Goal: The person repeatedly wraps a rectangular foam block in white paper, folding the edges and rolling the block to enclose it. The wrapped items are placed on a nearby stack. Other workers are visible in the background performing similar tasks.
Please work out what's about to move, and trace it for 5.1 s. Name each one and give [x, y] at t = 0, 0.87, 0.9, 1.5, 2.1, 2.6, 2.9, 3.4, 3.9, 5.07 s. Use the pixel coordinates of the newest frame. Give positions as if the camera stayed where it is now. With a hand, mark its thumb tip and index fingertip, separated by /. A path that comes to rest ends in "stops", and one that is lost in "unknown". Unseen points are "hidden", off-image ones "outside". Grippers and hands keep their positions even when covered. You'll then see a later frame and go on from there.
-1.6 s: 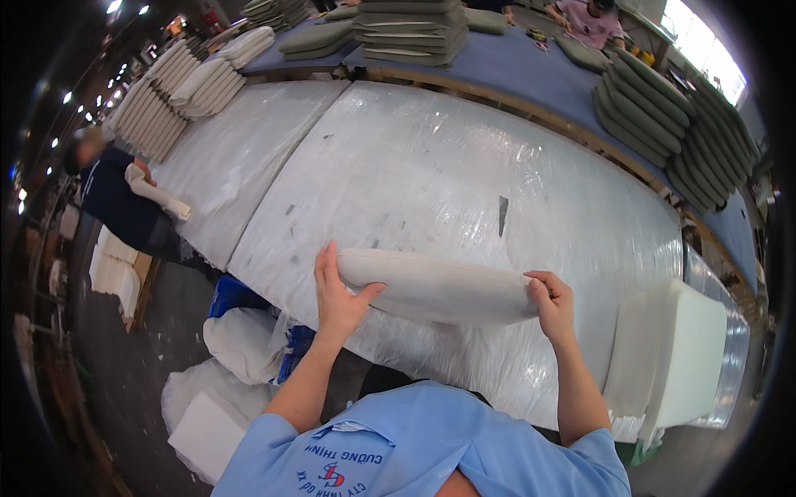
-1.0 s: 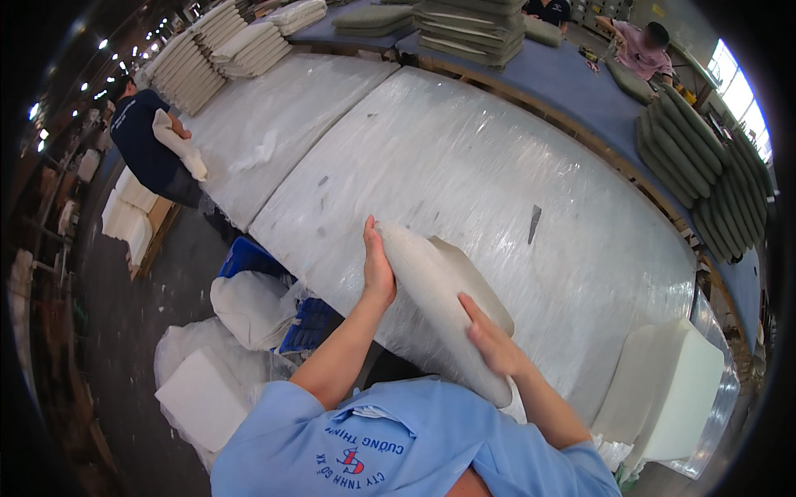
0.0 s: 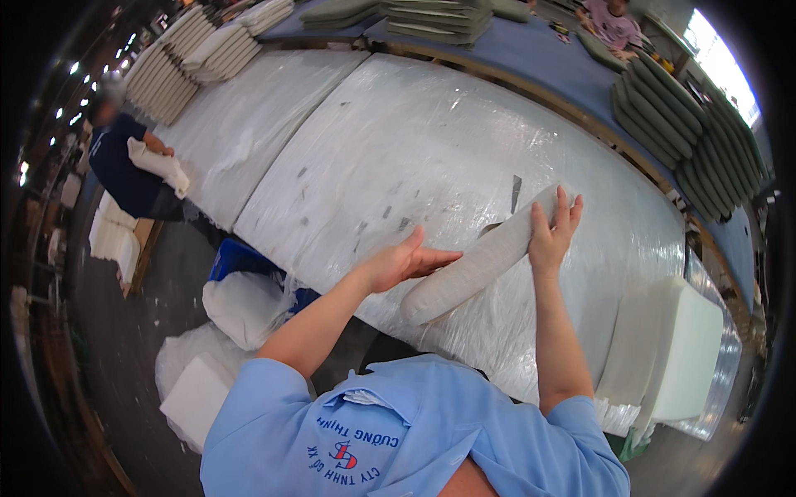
foam cushion in a light beige fabric cover: [480, 261] [473, 288] [471, 294] [445, 307] [429, 329] [426, 325] [422, 319] [425, 314] [421, 340] [432, 345]
left hand: [421, 223]/[461, 254] [393, 300]/[407, 257] [387, 300]/[404, 259] [427, 364]/[452, 317] [426, 379]/[452, 334] [421, 379]/[460, 336] [425, 367]/[469, 322] [431, 353]/[466, 321] [443, 326]/[444, 306] [438, 282]/[428, 283]
right hand: [536, 204]/[562, 187] [593, 284]/[584, 286] [590, 299]/[582, 301] [492, 337]/[498, 330] [486, 281]/[485, 281] [476, 295]/[478, 297] [468, 278]/[462, 282] [472, 262]/[474, 269] [456, 284]/[459, 291] [480, 286]/[482, 288]

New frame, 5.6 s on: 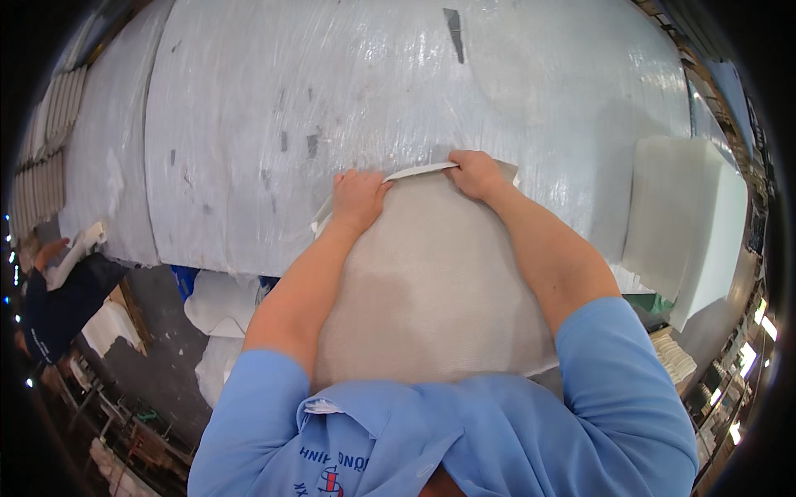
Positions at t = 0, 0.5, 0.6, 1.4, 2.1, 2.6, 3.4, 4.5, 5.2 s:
foam cushion in a light beige fabric cover: [429, 280] [433, 280] [438, 283] [424, 249] [420, 269] [425, 277] [401, 223] [509, 259] [495, 237]
left hand: [388, 180]/[378, 187] [387, 186]/[378, 187] [382, 190]/[376, 185] [352, 300]/[335, 259] [367, 294]/[330, 260] [330, 306]/[315, 278] [289, 181]/[325, 145] [571, 190]/[573, 132] [612, 73]/[604, 101]
right hand: [448, 168]/[453, 168] [451, 161]/[453, 158] [453, 162]/[454, 156] [610, 150]/[567, 152] [549, 213]/[552, 203] [533, 267]/[539, 230] [499, 171]/[477, 182] [610, 196]/[616, 159] [636, 76]/[618, 105]

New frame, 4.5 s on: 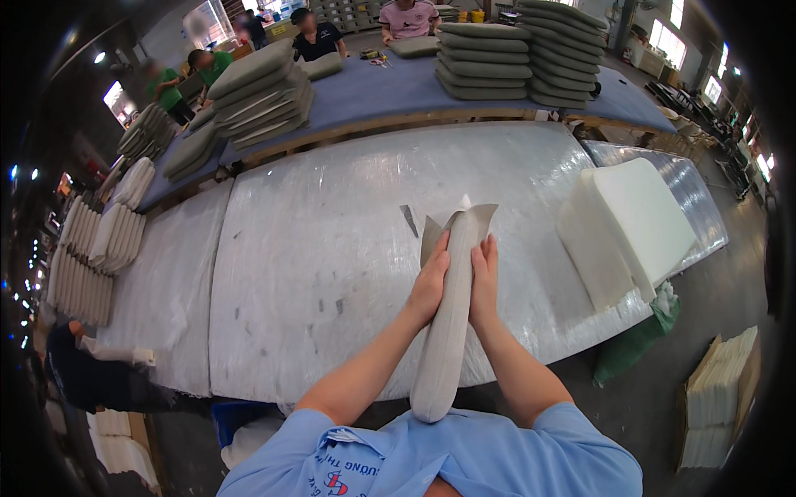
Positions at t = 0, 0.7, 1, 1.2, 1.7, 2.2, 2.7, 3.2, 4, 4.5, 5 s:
foam cushion in a light beige fabric cover: [450, 311] [441, 306] [447, 311] [453, 313] [436, 279] [402, 322] [399, 313] [399, 307] [391, 319] [393, 315] [390, 313]
left hand: [443, 251]/[448, 233] [451, 196]/[460, 211] [461, 191]/[465, 209] [464, 190]/[469, 207] [372, 183]/[387, 189] [313, 314]/[329, 315] [356, 362]/[356, 360] [404, 322]/[387, 285] [359, 262]/[351, 240] [345, 235]/[342, 218] [358, 229]/[357, 215]
right hand: [478, 247]/[489, 233] [468, 187]/[472, 207] [471, 185]/[477, 198] [472, 179]/[478, 195] [485, 367]/[495, 331] [467, 325]/[474, 286] [471, 200]/[458, 236] [413, 290]/[411, 257] [390, 258]/[382, 236] [386, 218]/[385, 218] [385, 205]/[382, 214]

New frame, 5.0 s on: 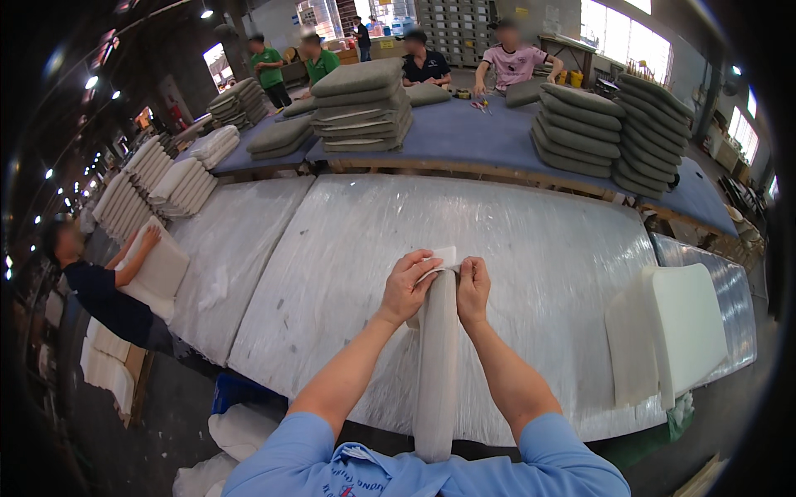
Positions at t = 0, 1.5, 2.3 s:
right hand: [465, 258]/[460, 266] [471, 276]/[469, 272] [472, 264]/[470, 269]

